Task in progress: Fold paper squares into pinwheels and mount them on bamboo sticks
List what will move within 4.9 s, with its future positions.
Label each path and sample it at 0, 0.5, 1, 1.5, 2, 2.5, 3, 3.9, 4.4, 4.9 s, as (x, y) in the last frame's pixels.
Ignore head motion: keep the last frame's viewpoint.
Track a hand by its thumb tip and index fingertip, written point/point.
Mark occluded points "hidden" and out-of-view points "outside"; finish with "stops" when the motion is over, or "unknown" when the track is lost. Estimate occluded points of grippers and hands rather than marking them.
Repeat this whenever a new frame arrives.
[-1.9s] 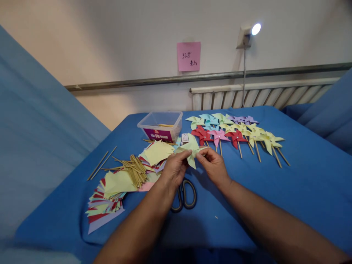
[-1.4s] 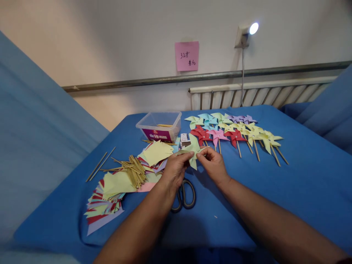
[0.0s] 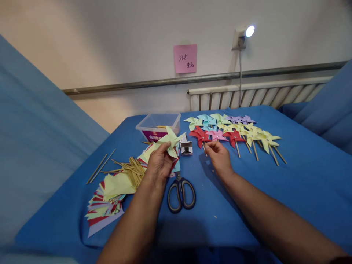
light green paper pinwheel: (172, 142) (174, 143) (176, 144) (174, 143) (176, 142) (182, 144) (185, 145) (189, 148) stops
left hand: (173, 143)/(171, 140) (176, 144)/(174, 144) (176, 145)/(175, 145) (176, 144)/(174, 143) (177, 144)/(174, 144) (183, 146)/(181, 143) (186, 148)/(184, 144) (191, 149)/(189, 146) stops
right hand: (205, 146)/(206, 147) (186, 153)/(185, 153) (176, 147)/(176, 142) (184, 152)/(182, 150) (199, 163)/(199, 164) (204, 164)/(201, 165) (207, 165)/(205, 167) (205, 170)/(205, 173) (202, 166)/(203, 167) (207, 168)/(208, 171)

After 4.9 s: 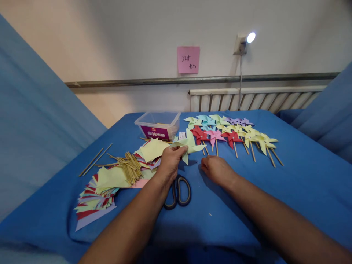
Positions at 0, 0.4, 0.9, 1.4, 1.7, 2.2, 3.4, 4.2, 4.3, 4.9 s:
light green paper pinwheel: (189, 145) (190, 146) (191, 147) (191, 146) (190, 146) (199, 150) (199, 150) stops
small metal pin: hidden hidden hidden hidden (206, 159) (201, 153) (202, 154) hidden hidden hidden
left hand: (190, 147)/(188, 144) (191, 148)/(189, 148) (192, 148)/(189, 150) (193, 149)/(190, 150) (190, 148)/(189, 148) (201, 152)/(196, 156) (201, 154)/(196, 158) (202, 155)/(197, 154) stops
right hand: (204, 166)/(204, 170) (204, 165)/(204, 169) (203, 166)/(202, 168) (204, 165)/(203, 168) (206, 159)/(206, 161) (203, 155)/(202, 155) stops

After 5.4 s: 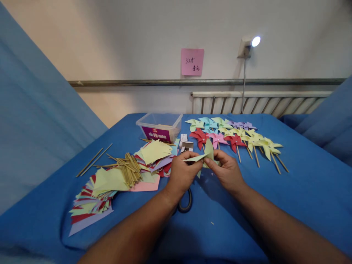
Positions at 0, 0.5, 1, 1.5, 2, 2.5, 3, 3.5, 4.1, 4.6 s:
light green paper pinwheel: (206, 155) (206, 156) (207, 156) (208, 154) (207, 154) (202, 149) (195, 145) (191, 149) (146, 132) (142, 132)
left hand: (205, 160)/(202, 159) (204, 161)/(201, 160) (204, 162)/(202, 161) (207, 160)/(203, 160) (206, 159)/(201, 160) (208, 159)/(205, 153) (199, 153)/(199, 149) (194, 151)/(193, 150) (150, 134)/(145, 134) (145, 134)/(141, 135)
right hand: (205, 160)/(204, 159) (205, 160)/(204, 159) (205, 160)/(205, 159) (206, 158)/(204, 156) (204, 159)/(203, 157) (209, 154)/(206, 153) (200, 163)/(195, 151) (199, 170)/(194, 156) (200, 168)/(194, 163) (194, 171)/(189, 170)

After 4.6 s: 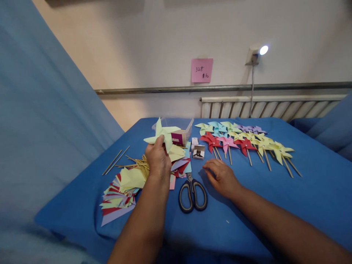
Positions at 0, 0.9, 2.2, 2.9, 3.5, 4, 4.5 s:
light green paper pinwheel: (163, 134) (168, 135) (185, 136) (203, 146) (201, 147) (207, 151) (210, 152)
bamboo stick: hidden hidden (200, 167) (206, 180) (217, 172) (214, 174) (214, 172)
left hand: (165, 136)/(161, 137) (170, 136)/(166, 136) (187, 138)/(184, 136) (206, 147)/(203, 145) (204, 149)/(199, 147) (210, 152)/(205, 152) (214, 155)/(208, 152)
right hand: (207, 171)/(203, 170) (185, 148)/(186, 148) (200, 185)/(203, 183) (201, 173)/(204, 179) (215, 160)/(214, 165) (212, 162)/(211, 165) (211, 162)/(213, 165)

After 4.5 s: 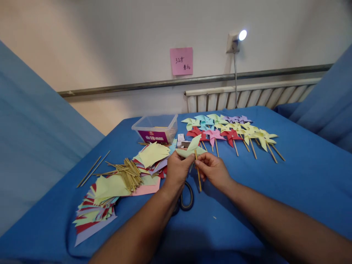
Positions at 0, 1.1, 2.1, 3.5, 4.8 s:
bamboo stick: (198, 171) (200, 172) (201, 162) (205, 170) (204, 171)
right hand: (194, 161)/(198, 163) (192, 163)/(199, 165) (199, 160)/(193, 153) stops

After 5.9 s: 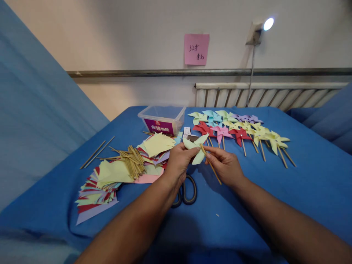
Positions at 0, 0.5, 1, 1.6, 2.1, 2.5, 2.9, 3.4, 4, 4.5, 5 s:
bamboo stick: (211, 165) (211, 165) (211, 165) (211, 165) (212, 165) (212, 166) (208, 158) (205, 154) stops
right hand: (205, 155)/(201, 148) (205, 154)/(200, 147) (205, 154)/(200, 147) (205, 155)/(201, 148) (205, 156)/(202, 147) (205, 157)/(202, 148) (206, 156)/(201, 150) (206, 157)/(199, 150) (208, 157)/(203, 156) (208, 158)/(206, 160) (206, 158)/(208, 161)

